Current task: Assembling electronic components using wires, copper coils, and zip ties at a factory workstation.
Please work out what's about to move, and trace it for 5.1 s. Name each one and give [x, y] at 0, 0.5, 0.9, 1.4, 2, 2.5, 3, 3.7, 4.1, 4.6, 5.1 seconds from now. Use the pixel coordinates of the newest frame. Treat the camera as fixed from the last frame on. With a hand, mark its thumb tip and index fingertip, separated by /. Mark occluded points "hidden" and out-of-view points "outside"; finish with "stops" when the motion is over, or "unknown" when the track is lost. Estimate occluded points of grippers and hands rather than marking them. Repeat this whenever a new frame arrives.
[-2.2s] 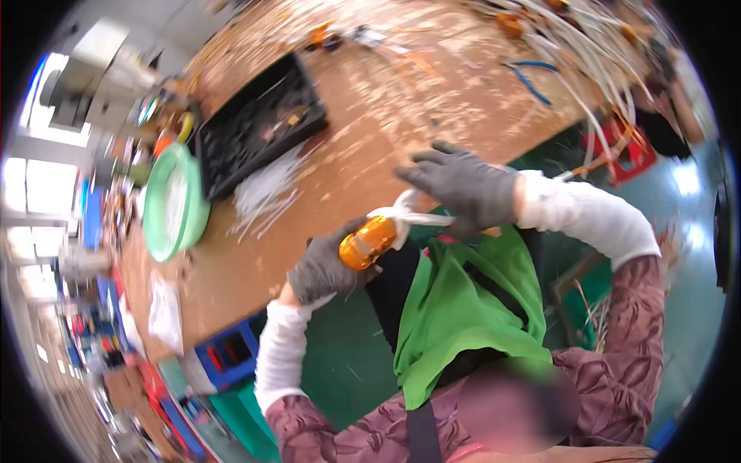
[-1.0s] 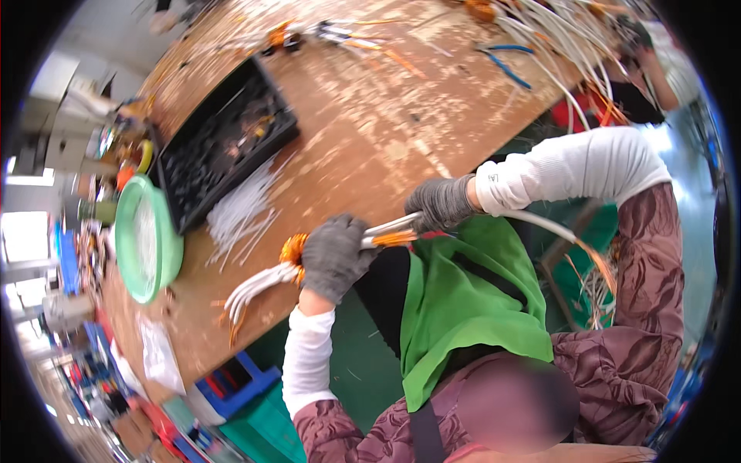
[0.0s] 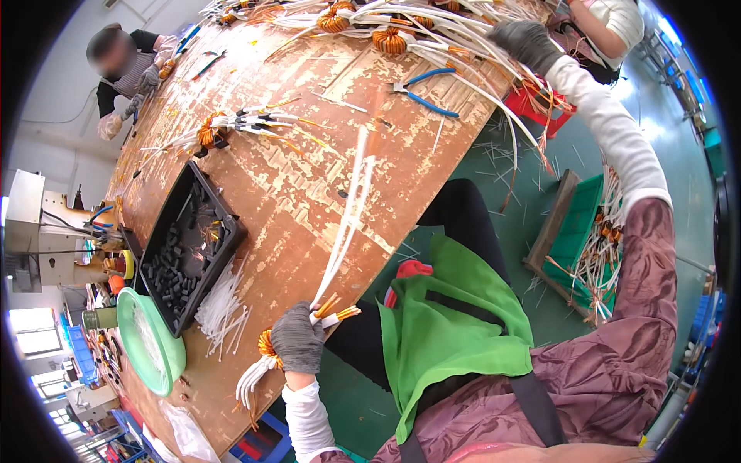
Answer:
copper coil with white sleeved leads: [269, 344] [267, 344] [264, 343] [247, 353] [264, 353] [276, 364] [283, 362] [259, 360] [243, 370] [258, 368] [263, 374]
small black cylindrical sleeve: hidden hidden hidden hidden hidden hidden [190, 212] [177, 147] outside [426, 82] hidden
left hand: [319, 318]/[316, 309] [318, 322]/[312, 312] [312, 327]/[308, 316] [316, 339]/[293, 314] [347, 261]/[342, 262] [354, 266]/[350, 268] [357, 268]/[355, 269] [333, 261]/[328, 260] [304, 220]/[298, 222] [331, 135]/[331, 123] [357, 147]/[363, 145]
right hand: [498, 39]/[494, 33] [348, 283]/[337, 268] [409, 186]/[413, 168] [408, 193]/[412, 174] [453, 76]/[462, 71] [169, 188]/[161, 180] [202, 214]/[194, 211] [181, 143]/[181, 152] outside [442, 82]/[438, 93] [391, 136]/[374, 129]

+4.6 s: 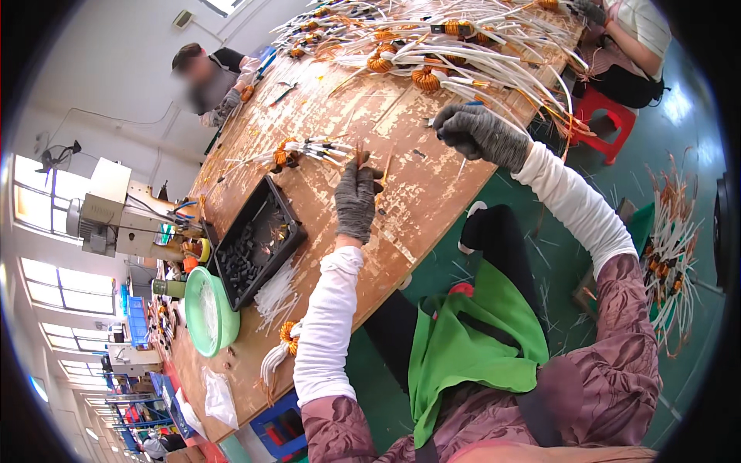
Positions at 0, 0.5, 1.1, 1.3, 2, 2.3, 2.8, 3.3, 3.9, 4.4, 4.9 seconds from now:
small black cylindrical sleeve: [432, 123] hidden hidden hidden hidden hidden [407, 152] [404, 153] [397, 167] [378, 182] [366, 201]
left hand: [368, 167]/[371, 157] [389, 176]/[396, 175] [408, 171]/[417, 173] [412, 170]/[419, 175] [414, 172]/[422, 175] [415, 171]/[421, 173] [417, 171]/[420, 174] [413, 169]/[416, 173] [411, 171]/[415, 175] [393, 208]/[390, 192] [383, 239]/[384, 225]
right hand: [445, 122]/[444, 131] [411, 168]/[397, 162] [429, 155]/[426, 150] [435, 129]/[433, 126] [431, 145]/[432, 152] [430, 146]/[428, 153] [428, 158]/[423, 151] [424, 160]/[419, 152] [416, 169]/[412, 163] [399, 181]/[398, 176] [384, 190]/[390, 189]

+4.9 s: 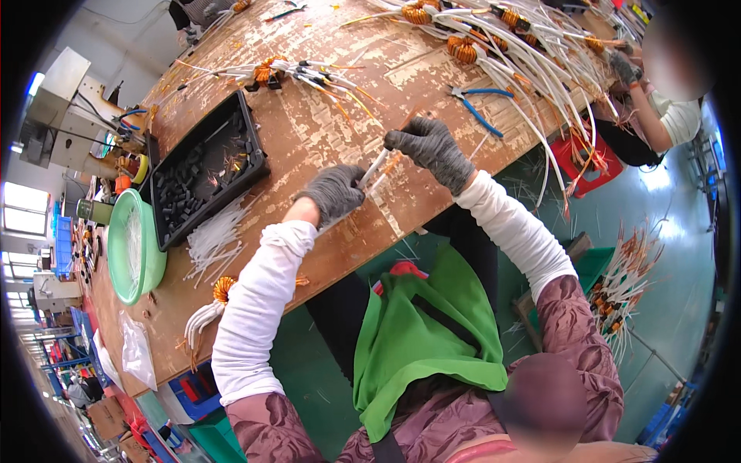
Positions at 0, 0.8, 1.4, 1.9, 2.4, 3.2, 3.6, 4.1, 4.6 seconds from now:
copper coil with white sleeved leads: [226, 291] [220, 294] [228, 290] [227, 290] [230, 296] [248, 306] [258, 305] [255, 304] [251, 301]
small black cylindrical sleeve: [389, 145] [329, 164] [337, 167] [324, 169] [350, 182] [351, 185] stops
left hand: [363, 195]/[365, 179] [325, 191]/[319, 166] [325, 212]/[314, 204] [320, 187]/[319, 193] [359, 198]/[346, 187] [476, 146]/[472, 150] [489, 153]/[485, 156] [484, 151]/[480, 154] [484, 151]/[477, 151]
right hand: [391, 141]/[394, 141] [325, 162]/[330, 164] [332, 161]/[336, 173] [325, 166]/[328, 174] [467, 142]/[457, 138] [512, 158]/[499, 141] [511, 157]/[503, 146] [516, 145]/[508, 130] [517, 143]/[513, 131]

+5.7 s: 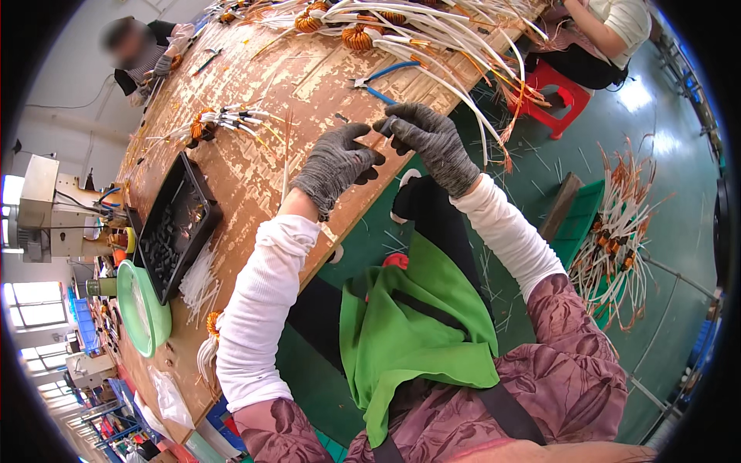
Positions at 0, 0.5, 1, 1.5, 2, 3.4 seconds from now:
copper coil with white sleeved leads: [215, 325] [214, 332] [216, 335] [211, 332] [214, 336] [254, 280]
small black cylindrical sleeve: [380, 126] [384, 127] [377, 135] [327, 186] [280, 248] hidden
left hand: [382, 150]/[375, 135] [372, 158]/[371, 141] [371, 153]/[372, 139] [297, 263]/[289, 232] [276, 265]/[272, 246] [280, 292]/[246, 278]
right hand: [399, 125]/[391, 112] [394, 120]/[393, 113] [387, 126]/[387, 122] [337, 179]/[332, 174] [286, 242]/[285, 242] [320, 134]/[319, 140]

